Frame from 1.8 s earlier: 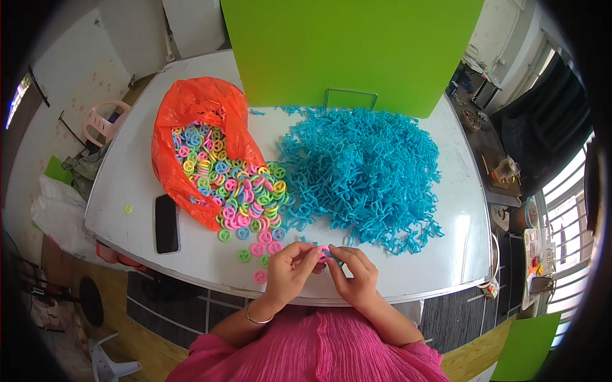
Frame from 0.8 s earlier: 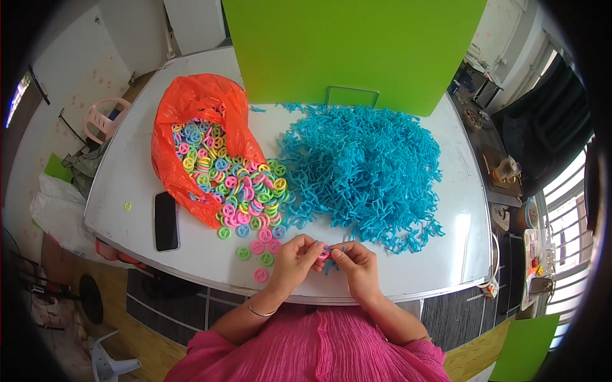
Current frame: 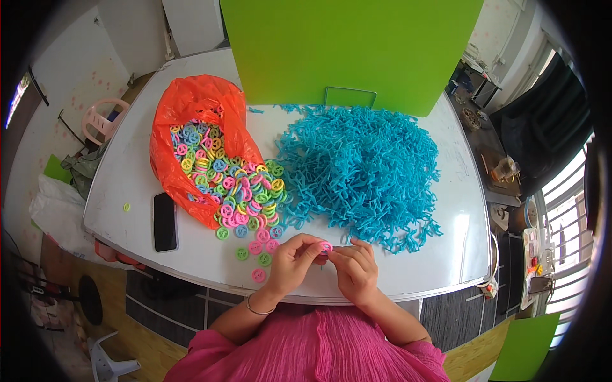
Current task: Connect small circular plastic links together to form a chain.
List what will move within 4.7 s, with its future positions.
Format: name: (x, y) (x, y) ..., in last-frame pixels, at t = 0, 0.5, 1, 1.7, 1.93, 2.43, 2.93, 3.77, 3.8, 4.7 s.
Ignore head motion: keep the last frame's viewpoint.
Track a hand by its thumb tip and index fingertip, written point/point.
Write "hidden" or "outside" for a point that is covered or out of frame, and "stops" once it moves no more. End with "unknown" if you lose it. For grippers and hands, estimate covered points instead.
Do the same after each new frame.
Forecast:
blue plastic connector: (325, 258) (330, 257) (335, 265) (335, 263) (337, 261) (334, 265) (334, 263) (331, 266) (331, 267) (324, 257)
left hand: (319, 245)/(322, 244) (319, 245)/(326, 253) (322, 246)/(322, 254) (322, 244)/(325, 260) (324, 245)/(323, 262) (323, 249)/(323, 263) (322, 249)/(329, 257) (319, 250)/(318, 258) stops

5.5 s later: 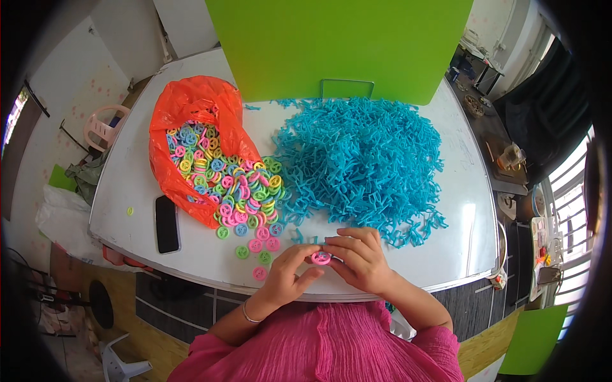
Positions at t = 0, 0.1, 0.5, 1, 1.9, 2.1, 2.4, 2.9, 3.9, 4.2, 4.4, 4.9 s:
pink plastic wheel: (320, 258) (321, 261) (318, 253) (314, 250) (315, 244) (301, 237) (329, 269) (334, 260) (345, 254) (346, 254) (336, 262) (323, 258)
blue plastic connector: (330, 255) (327, 256) (324, 252) (324, 250) (323, 245) (315, 256) stops
blue plastic connector: hidden hidden hidden hidden hidden hidden (335, 248) (338, 244) (354, 238) (354, 237) (344, 247) (330, 248)
pink plastic wheel: (272, 244) (272, 244) (272, 244) (272, 244) (272, 244) (272, 244) (272, 244) (272, 243) (274, 243) (276, 243) (286, 238) (319, 246)
left hand: (323, 265)/(318, 249) (324, 268)/(318, 250) (319, 265)/(318, 242) (315, 253)/(321, 249) (311, 247)/(319, 242) (299, 244)/(310, 236) (327, 274)/(332, 257) (302, 249)/(303, 234) (279, 250)/(273, 238) (279, 247)/(273, 238) (287, 242)/(288, 237) (311, 246)/(320, 240)
right hand: (331, 262)/(328, 246) (331, 262)/(329, 249) (338, 259)/(329, 244) (330, 259)/(326, 247) (334, 247)/(328, 234) (365, 226)/(354, 223) (343, 249)/(332, 249) (342, 251)/(340, 247) (356, 241)/(353, 236) (357, 237)/(353, 232) (342, 253)/(340, 241) (326, 255)/(327, 240)

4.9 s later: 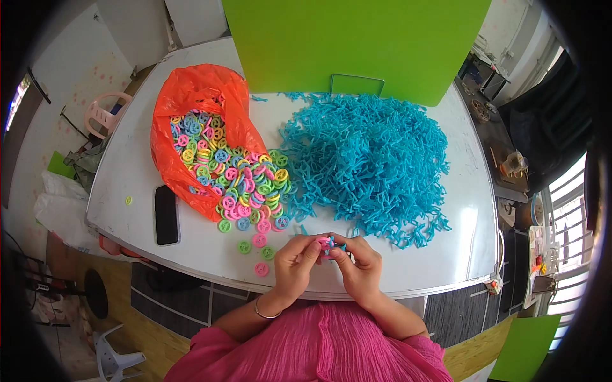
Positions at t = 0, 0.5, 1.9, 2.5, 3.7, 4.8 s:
blue plastic connector: (336, 246) (329, 250) (404, 300) hidden hidden hidden
pink plastic wheel: (259, 241) (259, 241) (259, 241) (258, 235) (309, 257) (310, 257)
left hand: (316, 243)/(325, 238) (316, 247)/(313, 249) (255, 229)/(251, 225) (260, 240)/(252, 234) (305, 251)/(303, 257) (302, 251)/(303, 259)
right hand: (330, 253)/(332, 238) (324, 257)/(322, 242) (398, 309)/(396, 291) (308, 265)/(315, 239) (321, 258)/(314, 252) (318, 268)/(317, 252)

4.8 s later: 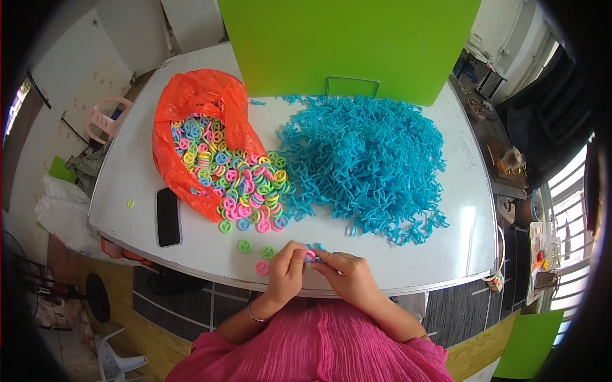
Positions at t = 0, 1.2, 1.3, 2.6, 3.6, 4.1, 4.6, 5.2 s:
pink plastic wheel: (310, 255) (315, 264) (313, 270) hidden hidden hidden hidden (338, 250)
pink plastic wheel: (262, 268) (262, 268) (262, 268) (325, 258) (330, 263) (326, 264) (327, 256) (324, 264)
blue plastic connector: (318, 258) (318, 282) (324, 279) (327, 264) (331, 256) (334, 257) (337, 258) (328, 259)
left hand: (301, 249)/(303, 257) (309, 252)/(312, 265) (302, 250)/(304, 262) (320, 248)/(327, 262) (321, 251)/(324, 269) (323, 251)/(326, 266) (321, 248)/(318, 260) (323, 264)/(323, 249)
right hand: (317, 266)/(316, 250) (328, 280)/(318, 279) (330, 281)/(322, 277) (332, 264)/(330, 254) (340, 258)/(335, 250) (336, 264)/(333, 257) (341, 264)/(334, 258) (340, 269)/(342, 272)

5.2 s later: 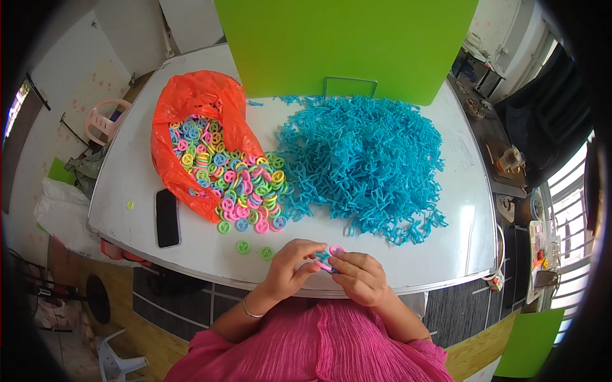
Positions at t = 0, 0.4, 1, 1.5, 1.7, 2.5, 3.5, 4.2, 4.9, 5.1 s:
light blue plastic wheel: (278, 223) (278, 223) (278, 223) (278, 223) (278, 223) (293, 231) (335, 231) stops
small pink plastic piece: hidden hidden hidden hidden hidden hidden (164, 203) (131, 215) stops
left hand: (321, 264)/(322, 250) (259, 225)/(253, 211) (232, 206)/(225, 194) (257, 226)/(253, 215) (259, 233)/(255, 220) (290, 242)/(284, 226) (174, 211)/(164, 206) (179, 210)/(174, 203) (281, 239)/(280, 228) (279, 234)/(275, 227)
right hand: (338, 270)/(340, 272) (400, 317)/(401, 311) (390, 326)/(391, 307) (388, 335)/(378, 315) (386, 335)/(375, 314) (369, 331)/(354, 311) (371, 327)/(360, 305) (358, 310)/(353, 296) (326, 261)/(319, 247) (330, 259)/(327, 239)

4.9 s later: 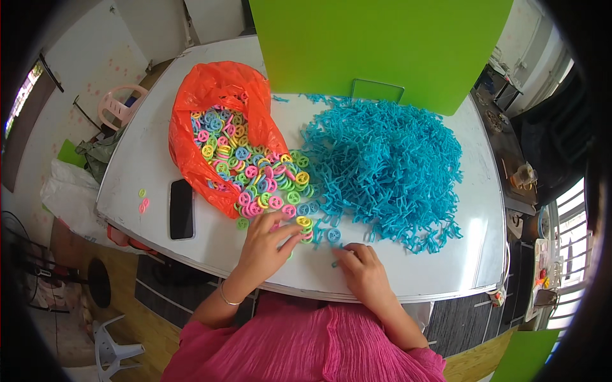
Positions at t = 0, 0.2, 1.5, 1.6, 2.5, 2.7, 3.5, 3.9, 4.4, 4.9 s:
yellow plastic wheel: (303, 222) (303, 222) (331, 248) (330, 250) (331, 256) (330, 258) (329, 259) (339, 276) (346, 277) (340, 283)
blue plastic connector: (338, 260) (339, 260) (354, 253) (354, 250) (339, 261) (338, 263) (335, 268) (355, 268) (356, 262) (344, 268)
left hand: (299, 240)/(300, 228) (298, 235)/(295, 227) (325, 243)/(325, 249) (324, 244)/(323, 250) (323, 249)/(323, 256) (324, 254)/(323, 257) (323, 246)/(327, 258) (277, 218)/(273, 217) (273, 208)/(264, 203) (327, 237)/(332, 241)
right hand: (342, 265)/(337, 250) (347, 262)/(346, 242) (346, 259)/(343, 249) (349, 255)/(346, 244) (334, 268)/(334, 252) (334, 269)/(335, 251) (347, 279)/(340, 268) (356, 268)/(349, 264) (356, 260)/(356, 252) (345, 261)/(342, 254)

